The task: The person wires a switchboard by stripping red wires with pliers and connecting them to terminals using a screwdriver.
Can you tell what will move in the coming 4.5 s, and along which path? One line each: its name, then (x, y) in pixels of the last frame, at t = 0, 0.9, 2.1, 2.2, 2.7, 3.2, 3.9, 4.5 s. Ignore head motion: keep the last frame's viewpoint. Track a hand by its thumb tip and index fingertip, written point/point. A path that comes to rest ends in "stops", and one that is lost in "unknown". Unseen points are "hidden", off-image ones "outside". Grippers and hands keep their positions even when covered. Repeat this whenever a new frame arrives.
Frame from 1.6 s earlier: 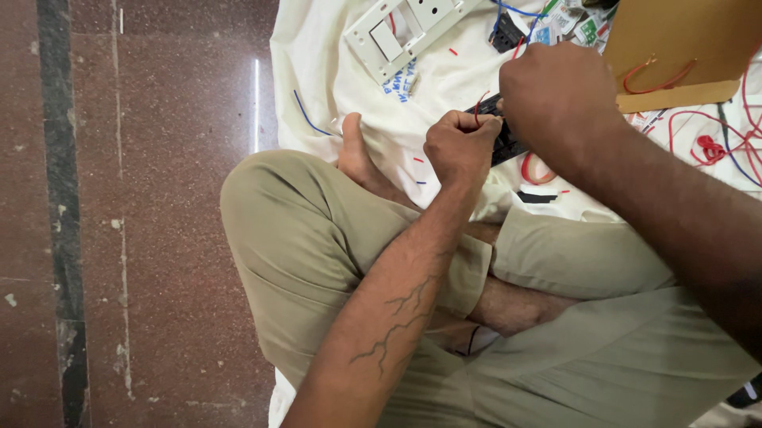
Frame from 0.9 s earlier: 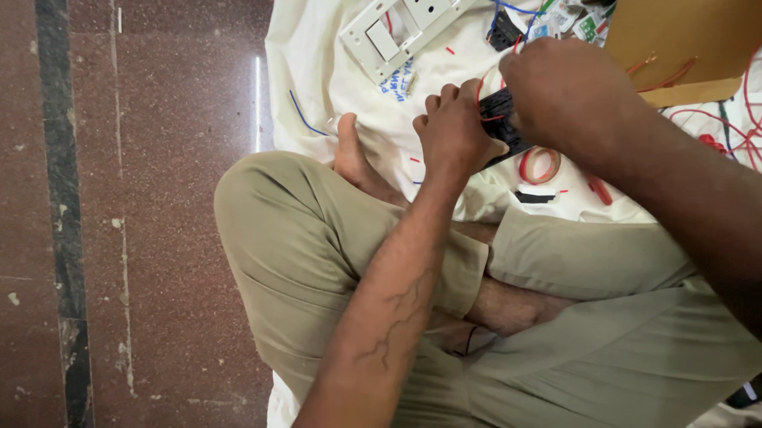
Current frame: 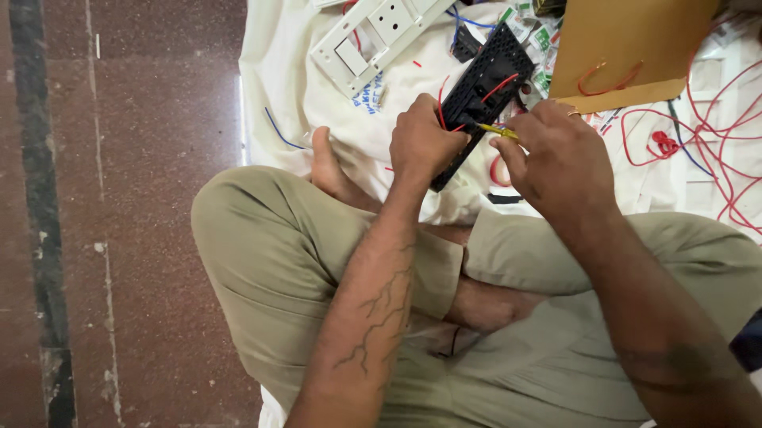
short red wire: (442, 112) (451, 112) stops
left hand: (465, 134)/(439, 118) (470, 122)/(450, 118) (472, 125)/(450, 119) (472, 126)/(450, 119) (468, 128)/(451, 121) (472, 121)/(449, 120) (474, 120)/(455, 118) (469, 127)/(450, 121)
right hand: (496, 144)/(515, 129) (508, 126)/(524, 132) (498, 135)/(525, 132) (509, 130)/(526, 133) (500, 125)/(520, 134) (517, 139)/(520, 130) (503, 136)/(527, 135) (512, 122)/(513, 139)

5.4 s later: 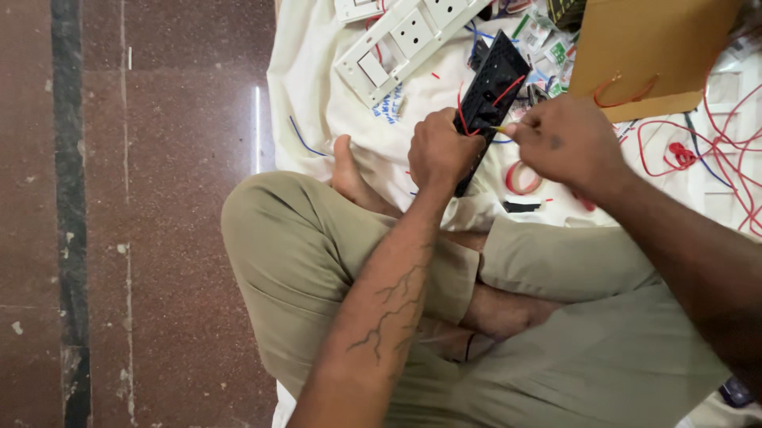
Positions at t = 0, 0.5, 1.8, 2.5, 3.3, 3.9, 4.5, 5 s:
black switchboard panel: (487, 105) (490, 95) (480, 120) (479, 119) (481, 122) (480, 120) stops
yellow screwdriver: (506, 131) (491, 97) (529, 151) (523, 154) (538, 157) (520, 182) (515, 178) (521, 170)
short red wire: (462, 115) (456, 102) (496, 144) (496, 145) (499, 139) stops
left hand: (480, 138)/(467, 124) (475, 121)/(461, 125) (479, 146)/(467, 134) (479, 146)/(468, 137) (478, 148)/(467, 137) (480, 146)/(470, 134) stops
right hand: (518, 126)/(539, 140) (454, 115)/(462, 110) (494, 164)/(505, 163) (493, 166)/(491, 166) (519, 168)/(527, 148) (502, 190)/(517, 179) (502, 173)/(515, 181) (496, 179)/(506, 162)

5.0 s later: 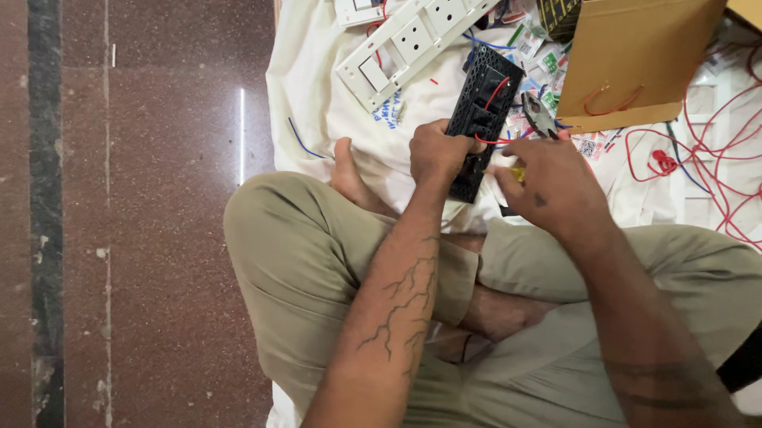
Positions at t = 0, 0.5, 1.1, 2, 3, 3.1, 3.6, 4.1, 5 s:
short red wire: (495, 141) (499, 143) (501, 143) (494, 151) (488, 160) (487, 160) (489, 162) (489, 165) (482, 163)
right hand: (490, 181)/(500, 164) (484, 182)/(503, 163) (493, 185)/(509, 184) (495, 170)/(498, 179) (485, 179)/(486, 184) (486, 178)/(487, 183) (484, 179)/(486, 182) (481, 182)/(485, 182) (519, 175)/(517, 160)

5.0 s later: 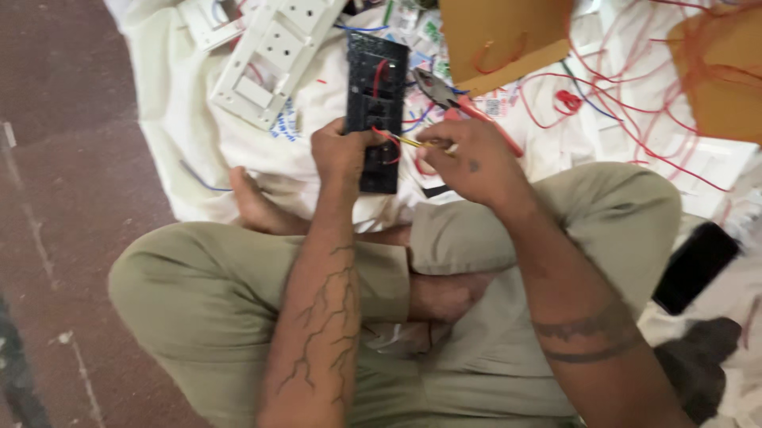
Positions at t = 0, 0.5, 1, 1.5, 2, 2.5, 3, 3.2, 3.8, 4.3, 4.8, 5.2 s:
yellow screwdriver: (417, 144) (429, 158) (425, 158) (417, 159) (415, 161) (417, 158) (413, 157) (416, 156) (410, 156) stops
short red wire: (395, 145) (400, 141) (402, 141) (402, 140) (402, 140) (404, 139) (405, 137) (404, 134) stops
right hand: (422, 150)/(419, 135) (414, 164)/(414, 148) (412, 164)/(418, 152) (409, 174)/(413, 158) (407, 172)/(410, 155) (403, 162)/(420, 158) (404, 173)/(418, 150) (402, 160)/(430, 160) (401, 164)/(424, 159) (405, 163)/(428, 152) (396, 165)/(414, 149) (403, 173)/(412, 145)

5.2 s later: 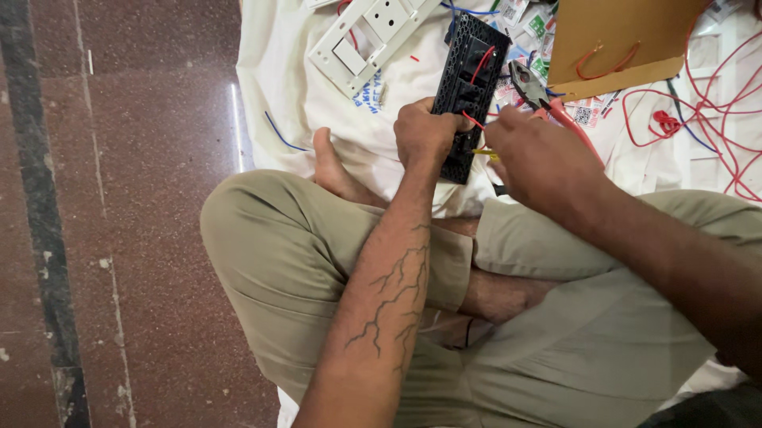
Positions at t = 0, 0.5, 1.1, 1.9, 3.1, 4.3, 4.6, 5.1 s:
yellow screwdriver: (487, 152) (484, 152) (481, 151) (475, 151) hidden (521, 159) (587, 126) (544, 165)
right hand: (482, 167)/(496, 140) (484, 152)/(513, 151) (484, 159)/(507, 156) (505, 171)/(506, 161) (484, 150)/(513, 153) (521, 170)/(522, 155) (562, 147)/(577, 135) (537, 162)/(546, 147)

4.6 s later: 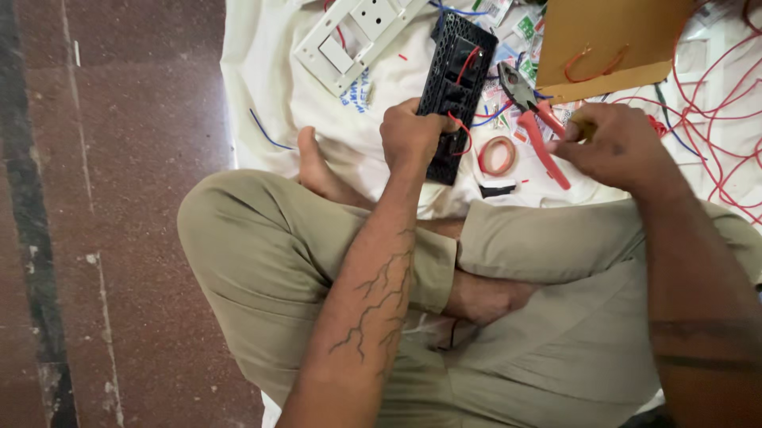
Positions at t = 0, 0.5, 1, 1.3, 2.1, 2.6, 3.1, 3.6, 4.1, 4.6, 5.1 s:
yellow screwdriver: (581, 131) (537, 169) (523, 163) stops
left hand: (450, 125)/(438, 114) (452, 131)/(439, 119) (452, 132)/(440, 120) (451, 131)/(439, 123) (456, 130)/(442, 118) (455, 123)/(440, 121) (438, 89)/(432, 118) (440, 90)/(430, 129) (444, 94)/(433, 126) (444, 94)/(432, 113) (442, 96)/(428, 104)
right hand: (555, 151)/(571, 140) (531, 166)/(540, 151) (530, 152)/(529, 136) (495, 160)/(500, 143) (478, 154)/(469, 132) (470, 144)/(474, 141) (522, 133)/(536, 119) (581, 144)/(612, 135) (571, 65)/(583, 82) (556, 78)/(583, 78) (614, 58)/(631, 55)

